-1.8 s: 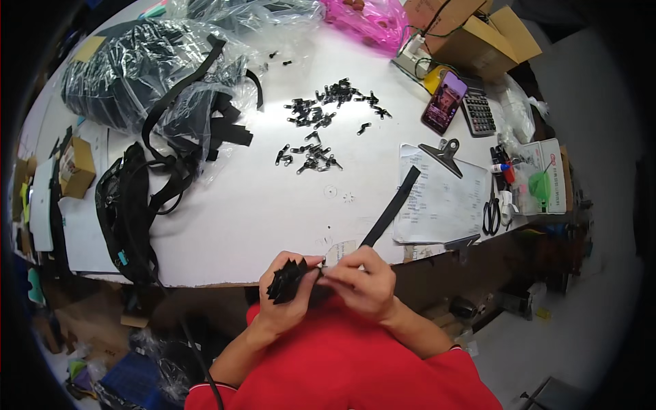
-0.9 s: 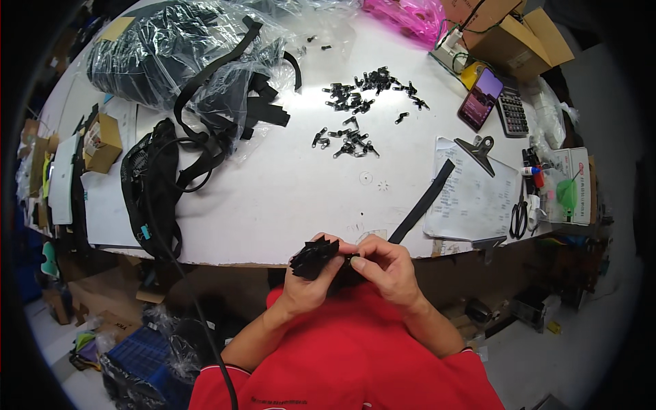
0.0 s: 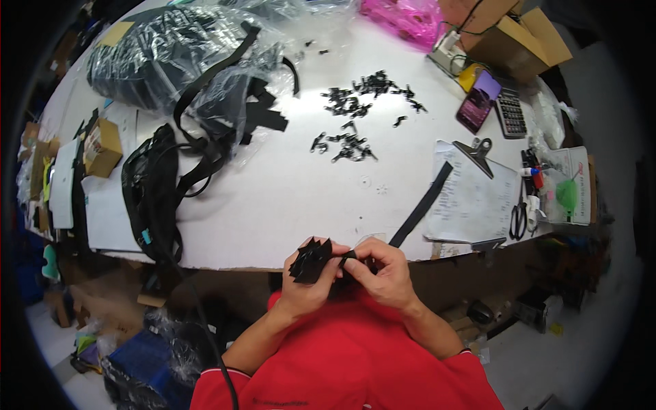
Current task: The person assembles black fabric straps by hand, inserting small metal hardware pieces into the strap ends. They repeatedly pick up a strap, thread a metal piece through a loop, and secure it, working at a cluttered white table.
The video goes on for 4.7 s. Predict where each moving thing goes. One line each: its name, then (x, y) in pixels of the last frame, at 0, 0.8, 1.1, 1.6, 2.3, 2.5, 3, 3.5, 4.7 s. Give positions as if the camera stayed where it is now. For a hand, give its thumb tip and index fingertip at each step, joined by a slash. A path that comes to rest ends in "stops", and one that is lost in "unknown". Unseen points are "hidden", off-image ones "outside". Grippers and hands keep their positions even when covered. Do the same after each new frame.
right hand: (348, 263)/(350, 261) (344, 266)/(347, 263) (347, 262)/(350, 257) (354, 253)/(353, 247) (350, 264)/(351, 254) stops

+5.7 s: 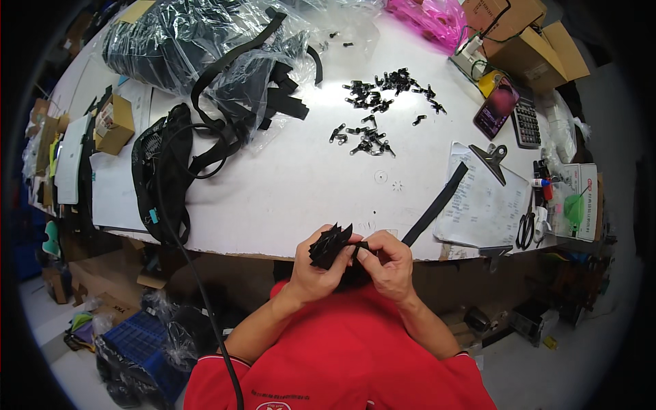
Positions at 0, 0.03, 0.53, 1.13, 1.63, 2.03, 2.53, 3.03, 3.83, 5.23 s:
bundle of black zipper strips: (330, 246) (330, 246) (326, 246) (326, 248) (335, 261) (324, 265) (324, 232) (348, 241) (327, 237) (336, 238)
black zipper strip: (360, 249) (360, 249) (361, 248) (363, 251) (363, 256) (358, 263) (356, 263) (435, 206) stops
black zipper strip: hidden hidden hidden hidden hidden hidden hidden (382, 239) (363, 246) (361, 255)
left hand: (352, 249)/(357, 240) (352, 249)/(357, 240) (353, 250)/(357, 238) (353, 252)/(358, 240) (349, 254)/(355, 244) (350, 260)/(348, 251) (349, 245)/(351, 243) (364, 254)/(373, 243) (363, 250)/(360, 239) (362, 244)/(363, 235)
right hand: (360, 251)/(364, 254) (360, 251)/(364, 254) (359, 250)/(362, 255) (360, 252)/(364, 256) (360, 253)/(362, 253) (360, 256)/(361, 251) (351, 278)/(358, 273) (383, 247)/(383, 232) (379, 243)/(377, 226) (393, 227)/(385, 229)

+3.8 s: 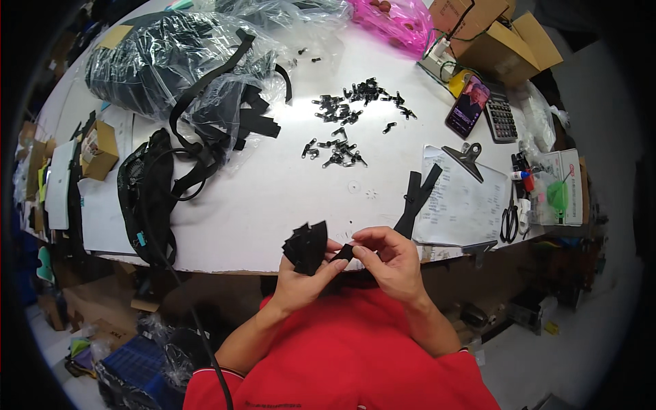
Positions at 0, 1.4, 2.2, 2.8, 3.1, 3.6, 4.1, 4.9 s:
bundle of black zipper strips: (306, 249) (315, 249) (331, 259) (333, 260) (325, 260) (314, 249) (311, 251) (324, 269)
black zipper strip: (342, 255) (339, 263) (349, 268) (350, 270) (345, 267) stops
small black metal zipper slider: hidden (364, 245) (364, 253) (359, 257) (353, 256) (351, 259) (347, 251) (346, 256)
right hand: (358, 251)/(354, 235) (370, 235)/(363, 237) (368, 241)/(363, 245) (363, 246)/(358, 249) (355, 255)/(350, 251) (354, 261)/(354, 260) (349, 258)/(351, 255) (343, 260)/(346, 260)

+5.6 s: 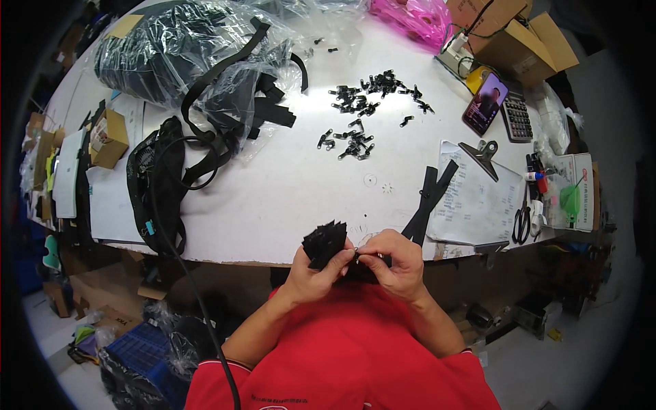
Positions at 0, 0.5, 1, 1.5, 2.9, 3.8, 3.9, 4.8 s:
bundle of black zipper strips: (325, 244) (327, 241) (337, 242) (322, 237) (319, 245) (330, 257) (334, 258) (322, 258)
black zipper strip: (357, 263) (361, 255) (405, 238) stops
black zipper strip: hidden hidden hidden (364, 252) (345, 254) (354, 266) stops
small black metal zipper slider: hidden hidden hidden hidden (394, 189) (366, 255) (366, 255) (358, 253)
left hand: (350, 253)/(352, 252) (350, 245)/(351, 248) (355, 251)/(362, 238) (357, 255)/(356, 236) (342, 248)/(344, 241) (355, 261)/(352, 249) stops
right hand: (361, 257)/(363, 250) (353, 261)/(360, 256) (417, 210)/(427, 191) (374, 246)/(369, 235) (398, 184)/(392, 178) (370, 259)/(371, 249) (373, 258)/(372, 249) (358, 260)/(357, 256)

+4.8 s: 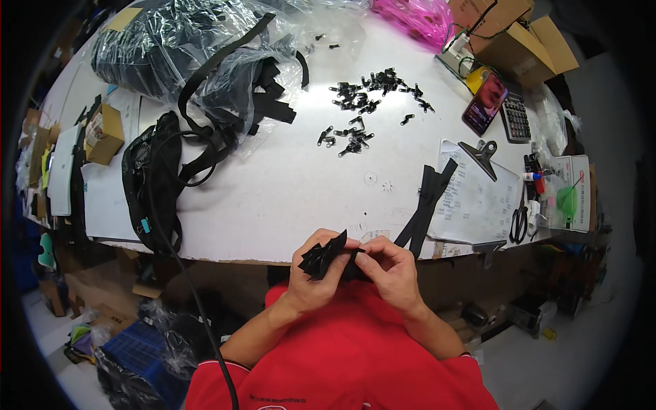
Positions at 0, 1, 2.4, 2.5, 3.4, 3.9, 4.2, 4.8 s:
bundle of black zipper strips: (323, 256) (321, 252) (318, 251) (319, 252) (325, 241) (328, 251) (316, 244) (332, 245)
black zipper strip: (353, 262) (356, 255) (350, 258) (349, 259) (406, 231) (418, 213) stops
left hand: (347, 253)/(354, 244) (346, 253)/(351, 243) (343, 256)/(348, 246) (342, 257)/(347, 247) (344, 253)/(354, 243) (344, 258)/(360, 253) (333, 248)/(345, 241) (303, 331)/(278, 295)
right hand: (358, 258)/(357, 254) (354, 256)/(357, 255) (351, 258)/(354, 259) (351, 260)/(354, 260) (412, 224)/(418, 221) (370, 233)/(373, 220) (360, 270)/(360, 264) (346, 212)/(313, 194)

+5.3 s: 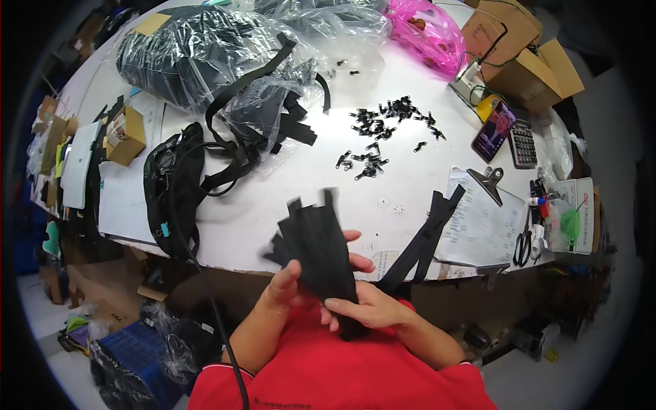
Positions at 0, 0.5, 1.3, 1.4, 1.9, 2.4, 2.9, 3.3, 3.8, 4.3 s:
bundle of black zipper strips: (322, 258) (326, 256) (339, 284) (323, 269) (310, 259) (331, 256) (325, 258) (333, 258) (338, 269) (341, 270)
black zipper strip: hidden hidden hidden (340, 264) (342, 271) (356, 285) (355, 286) (359, 287) (366, 283) (367, 283)
small black metal zipper slider: hidden hidden hidden hidden (368, 202) (384, 250) (427, 235) (380, 262) (379, 268) (375, 270)
left hand: (298, 262)/(355, 236) (340, 261)/(354, 254) (347, 266)/(347, 259) (337, 256)/(334, 253) (341, 258)/(342, 255) (363, 267)/(361, 262) (357, 270)/(355, 265) (363, 269)/(363, 264) (366, 272)/(364, 264) (367, 274)/(365, 264)
right hand: (329, 300)/(324, 315) (360, 242)/(360, 216) (358, 262)/(355, 250) (353, 240)/(351, 229) (376, 206)/(375, 196) (386, 260)/(387, 240) (425, 238)/(426, 218) (384, 265)/(387, 253) (383, 269)/(386, 260) (379, 276)/(381, 266)

